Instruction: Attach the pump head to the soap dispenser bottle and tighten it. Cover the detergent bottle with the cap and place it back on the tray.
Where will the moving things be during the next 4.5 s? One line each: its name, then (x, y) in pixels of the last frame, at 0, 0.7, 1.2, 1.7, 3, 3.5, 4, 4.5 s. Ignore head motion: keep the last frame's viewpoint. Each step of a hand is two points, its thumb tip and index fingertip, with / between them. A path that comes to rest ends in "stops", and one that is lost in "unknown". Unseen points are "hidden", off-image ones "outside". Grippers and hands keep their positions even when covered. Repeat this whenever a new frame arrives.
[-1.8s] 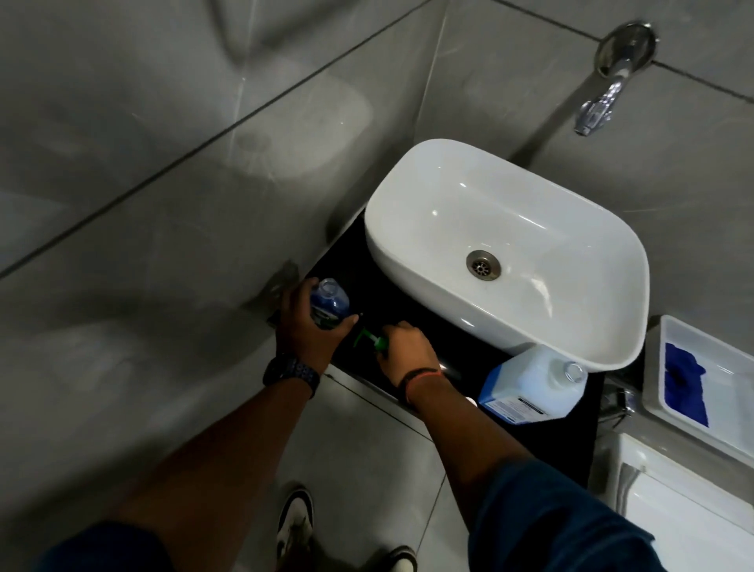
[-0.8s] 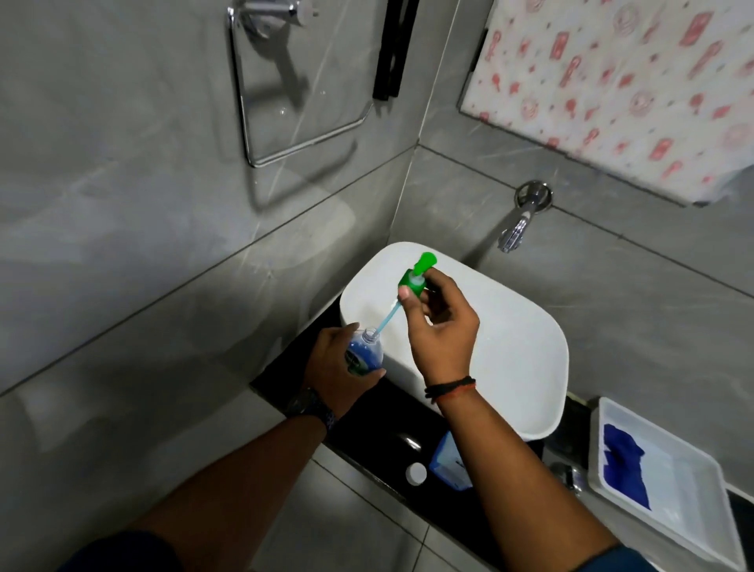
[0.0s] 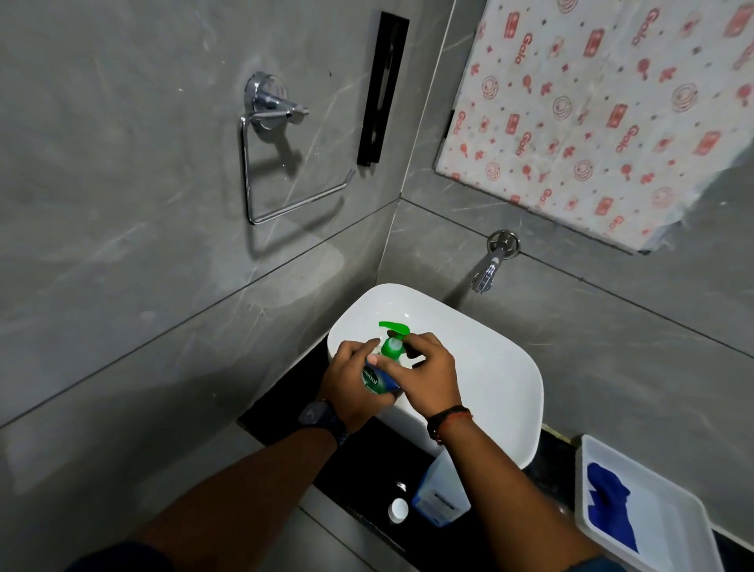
blue soap dispenser bottle: (379, 377) (379, 372) (377, 375) (376, 375) (352, 377) (306, 393) (294, 408) (290, 401)
green pump head: (394, 342) (396, 339) (394, 344) (392, 344) (357, 349) (309, 370) (297, 385) (297, 379)
left hand: (398, 394)/(378, 343) (394, 393)/(380, 343) (390, 391)/(377, 342) (390, 394)/(376, 343) (372, 391)/(346, 348) (323, 408)/(306, 370) (315, 422)/(290, 383) (329, 380)/(296, 340)
right hand: (375, 354)/(389, 343) (379, 352)/(405, 326) (372, 354)/(416, 323) (371, 357)/(401, 322) (357, 344)/(349, 337) (331, 426)/(345, 408) (312, 450)/(329, 420) (350, 401)/(361, 381)

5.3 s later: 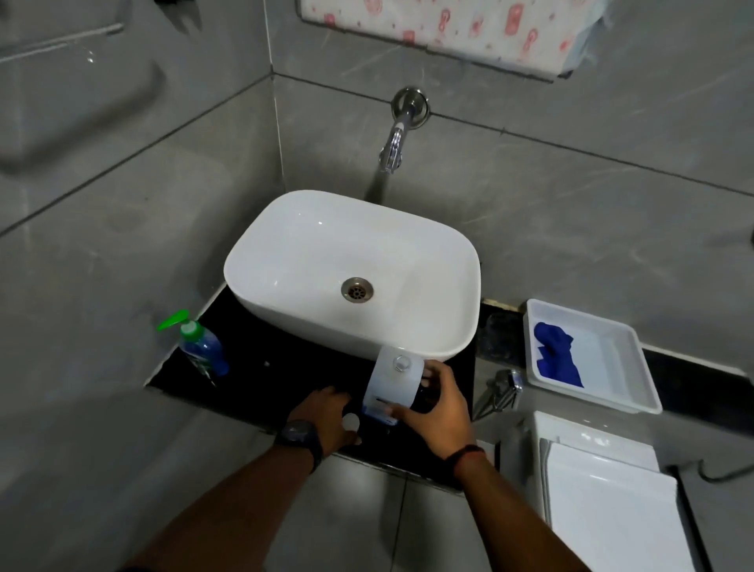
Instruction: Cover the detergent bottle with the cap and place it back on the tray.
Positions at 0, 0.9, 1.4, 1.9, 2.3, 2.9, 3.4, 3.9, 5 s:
translucent detergent bottle: (392, 386) (384, 371) (395, 369) (396, 364) (396, 364) (397, 366) (394, 371) (464, 345) (631, 325)
white bottle cap: (350, 422) (381, 321) (399, 322) (403, 321) (403, 317) (403, 320) (402, 328) (489, 297) (661, 301)
left hand: (359, 438)/(352, 406) (390, 337)/(386, 308) (404, 344)/(411, 310) (385, 316)/(384, 301) (419, 338)/(405, 303) (414, 340)/(411, 307) (407, 345)/(397, 331) (440, 384)/(435, 303) (584, 330)/(562, 296)
right hand: (384, 411)/(414, 366) (370, 396)/(394, 347) (377, 390)/(403, 345) (383, 385)/(410, 339) (382, 381)/(408, 335) (384, 384)/(409, 337) (384, 394)/(405, 344) (457, 372)/(473, 325) (624, 322)/(653, 316)

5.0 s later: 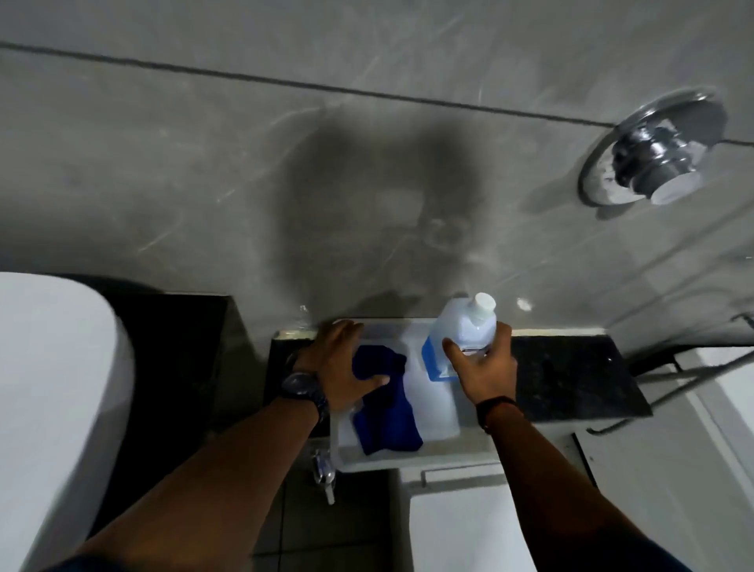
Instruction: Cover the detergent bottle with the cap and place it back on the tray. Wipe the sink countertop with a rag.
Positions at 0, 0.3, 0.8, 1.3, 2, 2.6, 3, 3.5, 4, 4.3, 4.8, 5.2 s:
blue rag: (386, 401) (386, 401) (379, 398) (385, 370) outside outside outside outside outside outside outside outside
left hand: (387, 377)/(359, 320) (377, 386)/(348, 325) (362, 374)/(345, 332) (352, 394)/(337, 341) outside outside outside outside outside outside outside outside
right hand: (444, 343)/(481, 322) (442, 341)/(479, 322) (377, 383)/(403, 357) (387, 380)/(396, 350) outside outside outside outside outside outside outside outside

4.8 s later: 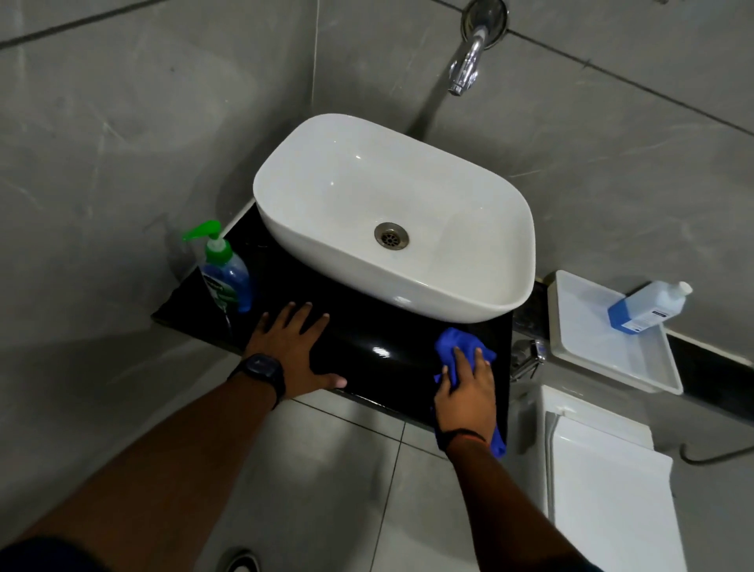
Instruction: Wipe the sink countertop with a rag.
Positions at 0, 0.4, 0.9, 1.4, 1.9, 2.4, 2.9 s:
blue rag: (463, 363) (360, 327) (445, 356) (375, 343) (507, 358) (617, 326) (581, 314)
left hand: (343, 379)/(324, 310) (336, 378)/(304, 303) (340, 385)/(314, 308) (337, 385)/(314, 310) (438, 378)/(426, 336) (593, 347)/(584, 323) (574, 335)/(572, 298)
right hand: (443, 373)/(454, 351) (344, 345)/(349, 315) (433, 365)/(436, 342) (372, 363)/(372, 337) (506, 372)/(510, 351) (617, 332)/(623, 318) (577, 321)/(583, 307)

